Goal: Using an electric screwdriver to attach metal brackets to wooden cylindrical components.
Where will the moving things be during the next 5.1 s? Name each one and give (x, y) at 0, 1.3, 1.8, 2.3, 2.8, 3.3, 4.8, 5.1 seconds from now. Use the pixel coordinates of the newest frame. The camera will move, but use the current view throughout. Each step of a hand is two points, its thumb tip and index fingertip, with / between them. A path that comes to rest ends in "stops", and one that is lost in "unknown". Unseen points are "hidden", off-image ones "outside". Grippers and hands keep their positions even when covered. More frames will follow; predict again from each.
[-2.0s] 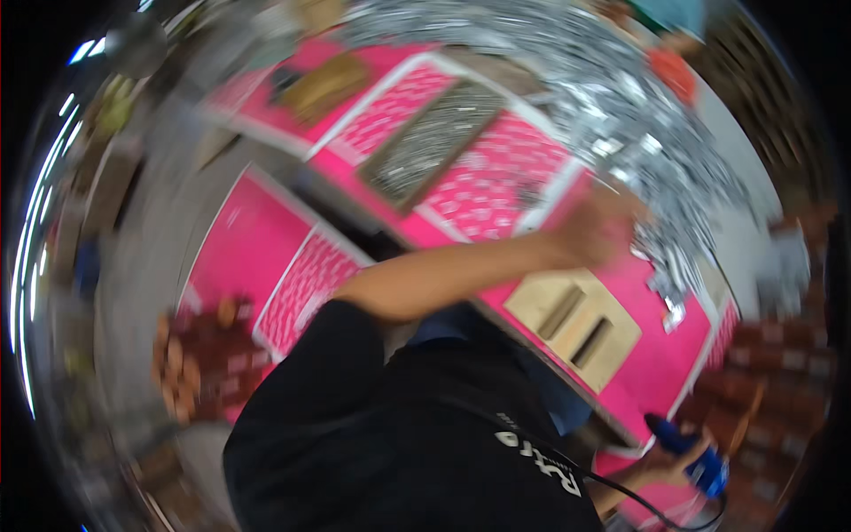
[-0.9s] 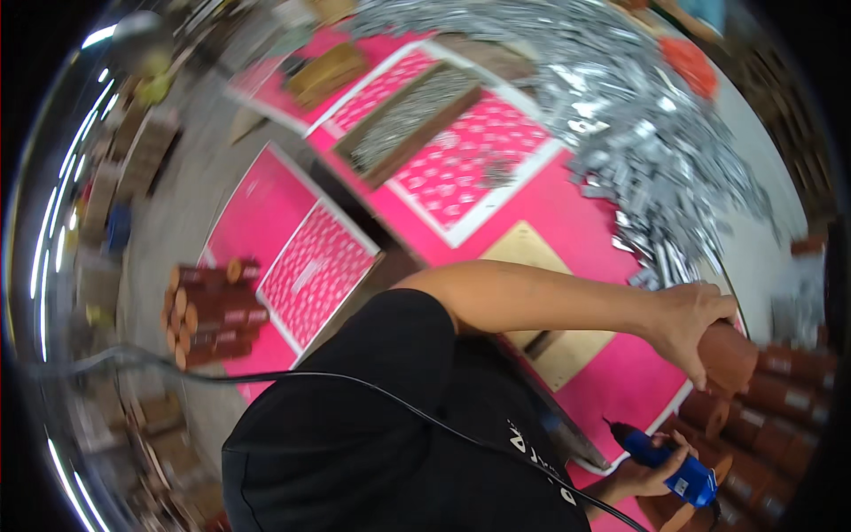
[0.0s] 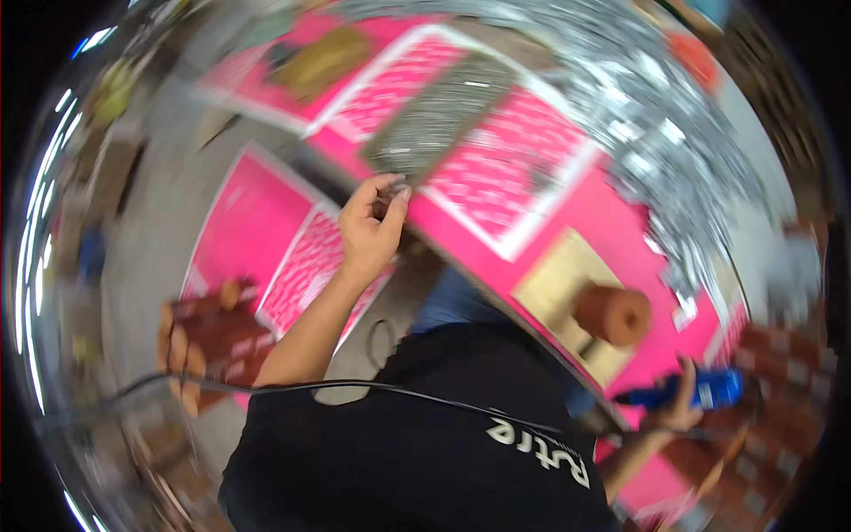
blue electric screwdriver: (685, 391) (727, 376) (710, 392) (689, 429) (671, 373) (674, 368) (700, 382) (698, 377)
grooved brown wooden cylinder: (612, 315) (612, 315) (612, 315) (610, 310) (616, 283) (603, 310) stops
flat metal bracket: hidden hidden hidden hidden hidden hidden (622, 278) (599, 306)
left hand: (406, 193)/(398, 181) (261, 288)/(249, 314) (308, 257)/(297, 250) (580, 303)/(625, 274) (579, 269)/(632, 269) (566, 327)/(626, 297) (626, 279)/(638, 268) (592, 304)/(621, 281)
right hand: (685, 364)/(684, 359) (742, 339)/(739, 331) (723, 363)/(724, 364) (700, 413)/(702, 407) (663, 353)/(668, 346) (666, 348)/(672, 342) (694, 355)/(701, 353) (691, 350)/(701, 348)

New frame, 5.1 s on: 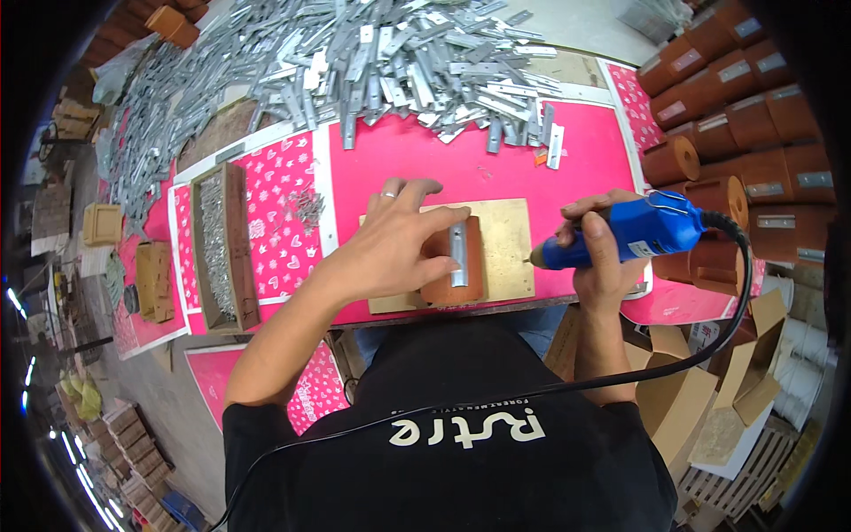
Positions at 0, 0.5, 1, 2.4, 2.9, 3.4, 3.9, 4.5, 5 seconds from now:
blue electric screwdriver: (625, 233) (620, 230) (645, 247) (608, 283) (568, 330) (549, 330) (629, 311) (646, 251) (639, 235)
small screw: hidden hidden (350, 213) (447, 270) hidden hidden hidden hidden hidden
small screw: hidden hidden hidden hidden hidden hidden hidden (414, 225) (455, 250)
left hand: (447, 262)/(458, 211) (322, 199)/(318, 195) (351, 216)/(350, 218) (466, 285)/(469, 260) (470, 286)/(469, 241) (466, 293)/(452, 228) (324, 154)/(313, 153) (412, 227)/(404, 222) (448, 254)/(449, 238)
right hand: (584, 215)/(601, 196) (592, 209)/(605, 192) (700, 244)/(684, 194) (607, 309)/(620, 219) (513, 388)/(550, 300) (488, 400)/(479, 332) (641, 393)/(658, 293) (729, 278)/(710, 203) (729, 239)/(705, 180)

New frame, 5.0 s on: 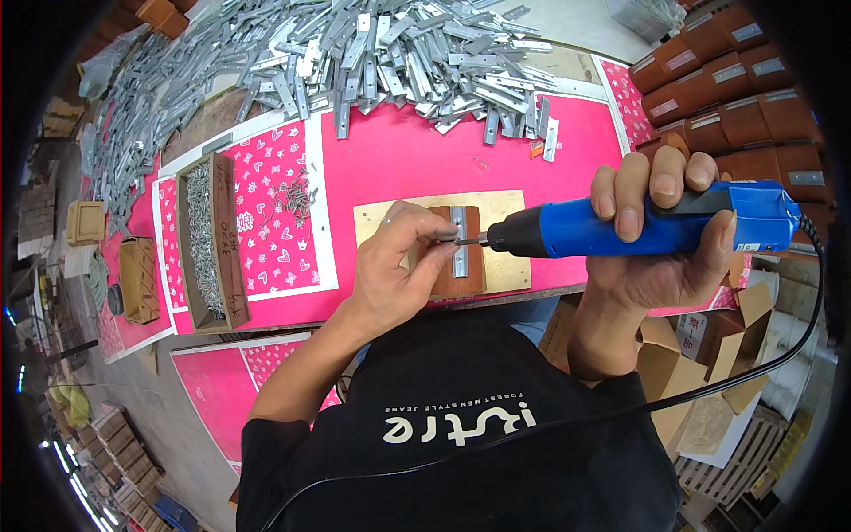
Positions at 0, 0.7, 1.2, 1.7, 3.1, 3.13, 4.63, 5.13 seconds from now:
blue electric screwdriver: (645, 223) (641, 211) (635, 219) (612, 216) (629, 232) (627, 228) (618, 202) (618, 231)
flat metal bracket: hidden hidden hidden hidden hidden hidden (435, 192) (439, 234)
small screw: (452, 241) (457, 243) (466, 221) hidden hidden hidden hidden hidden
left hand: (444, 245)/(446, 229) (452, 245)/(458, 235) (464, 239)/(470, 208) (465, 243)/(468, 213) (458, 290)/(468, 215) (453, 279)/(456, 204) (439, 177)/(439, 150) (418, 219)/(410, 187)
right hand: (729, 228)/(709, 173) (713, 201)/(687, 153) (637, 224)/(637, 160) (519, 225)/(552, 158) (607, 224)/(616, 196) (603, 222)/(614, 193) (594, 192)/(604, 170) (576, 223)/(597, 191)

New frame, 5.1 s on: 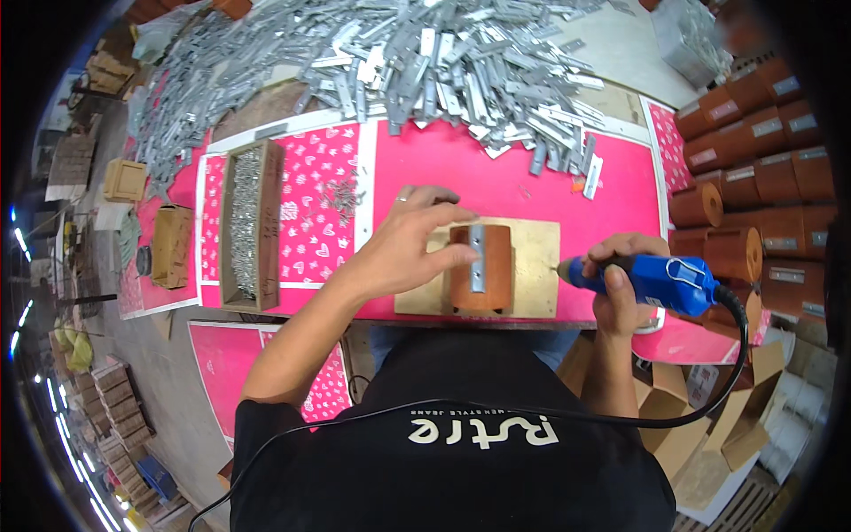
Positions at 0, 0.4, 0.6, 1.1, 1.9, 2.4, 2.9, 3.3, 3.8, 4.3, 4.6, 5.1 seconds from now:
blue electric screwdriver: (642, 281) (638, 272) (642, 275) (645, 286) (553, 339) (520, 329) (498, 252) (509, 243) (555, 247) (703, 317) (689, 298) (696, 295)
small screw: hidden hidden hidden (411, 187) (406, 228) (410, 243) hidden hidden hidden (458, 274) (452, 280) (455, 288)
left hand: (459, 240)/(456, 208) (361, 171)/(354, 164) (364, 169)/(358, 164) (408, 191)/(406, 183) (402, 230)/(397, 228) (406, 246)/(403, 240) (406, 242)/(402, 233) (403, 241)/(403, 231) (428, 225)/(424, 228) (459, 265)/(461, 261) (453, 275)/(452, 271) (455, 288)/(452, 283)
right hand: (605, 269)/(629, 240) (601, 263)/(626, 236) (601, 261)/(627, 236) (594, 274)/(624, 249) (515, 324)/(542, 294) (505, 315)/(532, 285) (478, 256)/(496, 235) (478, 246)/(504, 228) (535, 255)/(576, 239) (698, 320)/(681, 286) (689, 291)/(676, 253) (704, 286)/(676, 257)

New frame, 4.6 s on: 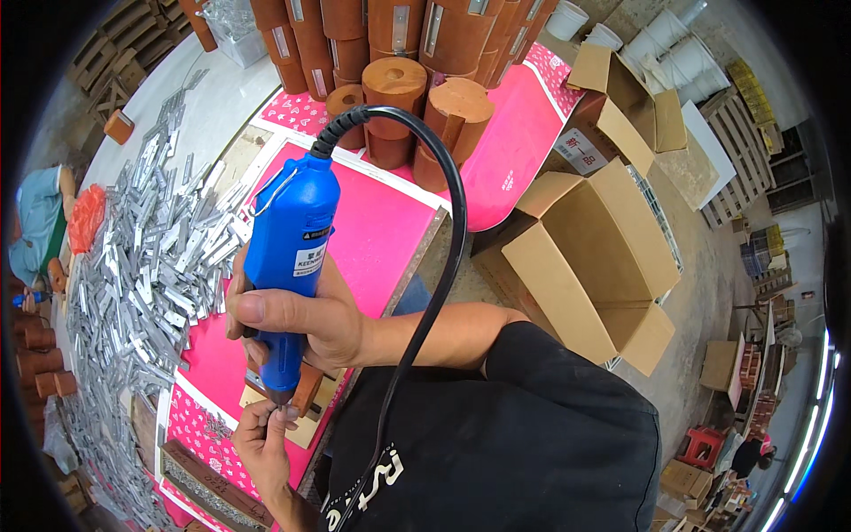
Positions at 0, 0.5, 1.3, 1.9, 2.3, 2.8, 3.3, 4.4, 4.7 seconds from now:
blue electric screwdriver: (289, 273) (282, 267) (269, 266) (257, 274) (218, 334) (166, 394) (154, 406) (158, 397) (161, 383)
small screw: (283, 410) (288, 412) (291, 409) (280, 404) (219, 426) (200, 448) hidden (208, 449) (207, 442)
left hand: (278, 408)/(278, 405) (286, 413)/(285, 411) (290, 410)/(286, 408) (278, 407)/(277, 406) (290, 393)/(266, 380) (294, 383)/(256, 365) (299, 381)/(255, 363) (316, 386)/(253, 359) (315, 386)/(252, 358)
right hand: (244, 307)/(236, 284) (237, 293)/(237, 288) (222, 304)/(230, 290) (206, 318)/(212, 302) (201, 304)/(176, 294) (164, 409)/(146, 377) (175, 430)/(148, 415) (163, 413)/(142, 387) (162, 400)/(145, 372)

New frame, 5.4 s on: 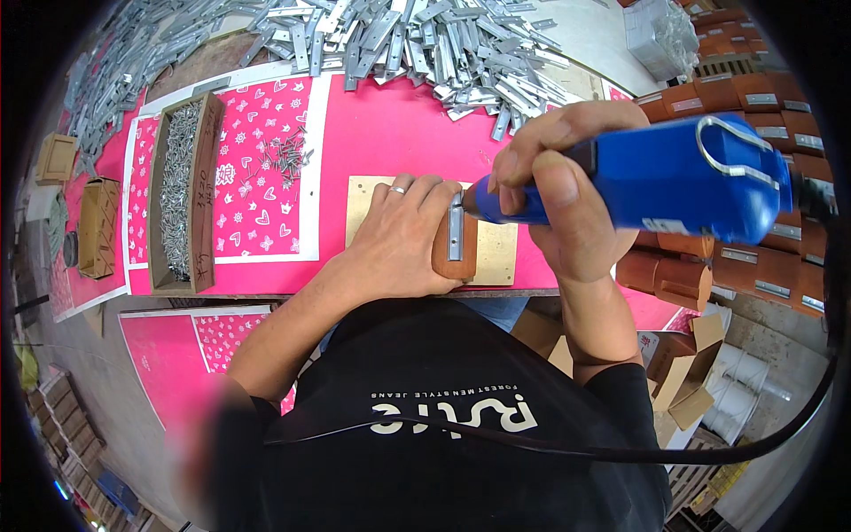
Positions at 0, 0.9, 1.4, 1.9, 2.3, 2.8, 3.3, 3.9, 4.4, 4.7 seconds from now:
blue electric screwdriver: (625, 181) (662, 243) (676, 250) (678, 274) (696, 287) (617, 262) (620, 281) (607, 274) (602, 271) (586, 269)
small screw: hidden hidden hidden (356, 193) (421, 245) (414, 252) (439, 256) (431, 258) (428, 243) (420, 235)
left hand: (456, 266)/(454, 185) (425, 258)/(405, 170) (276, 200)/(274, 194) (340, 181)/(343, 169) (415, 245)/(410, 236) (415, 253)/(408, 248) (442, 263)/(429, 251) (454, 267)/(438, 247) stops
right hand: (522, 161)/(558, 118) (713, 292)/(711, 216) (620, 246)/(634, 201) (658, 286)/(658, 253) (677, 300)/(673, 242) (688, 288)/(672, 222) (624, 323)/(627, 222) (578, 288)/(582, 204) (590, 304)/(592, 215) (568, 333)/(582, 233)

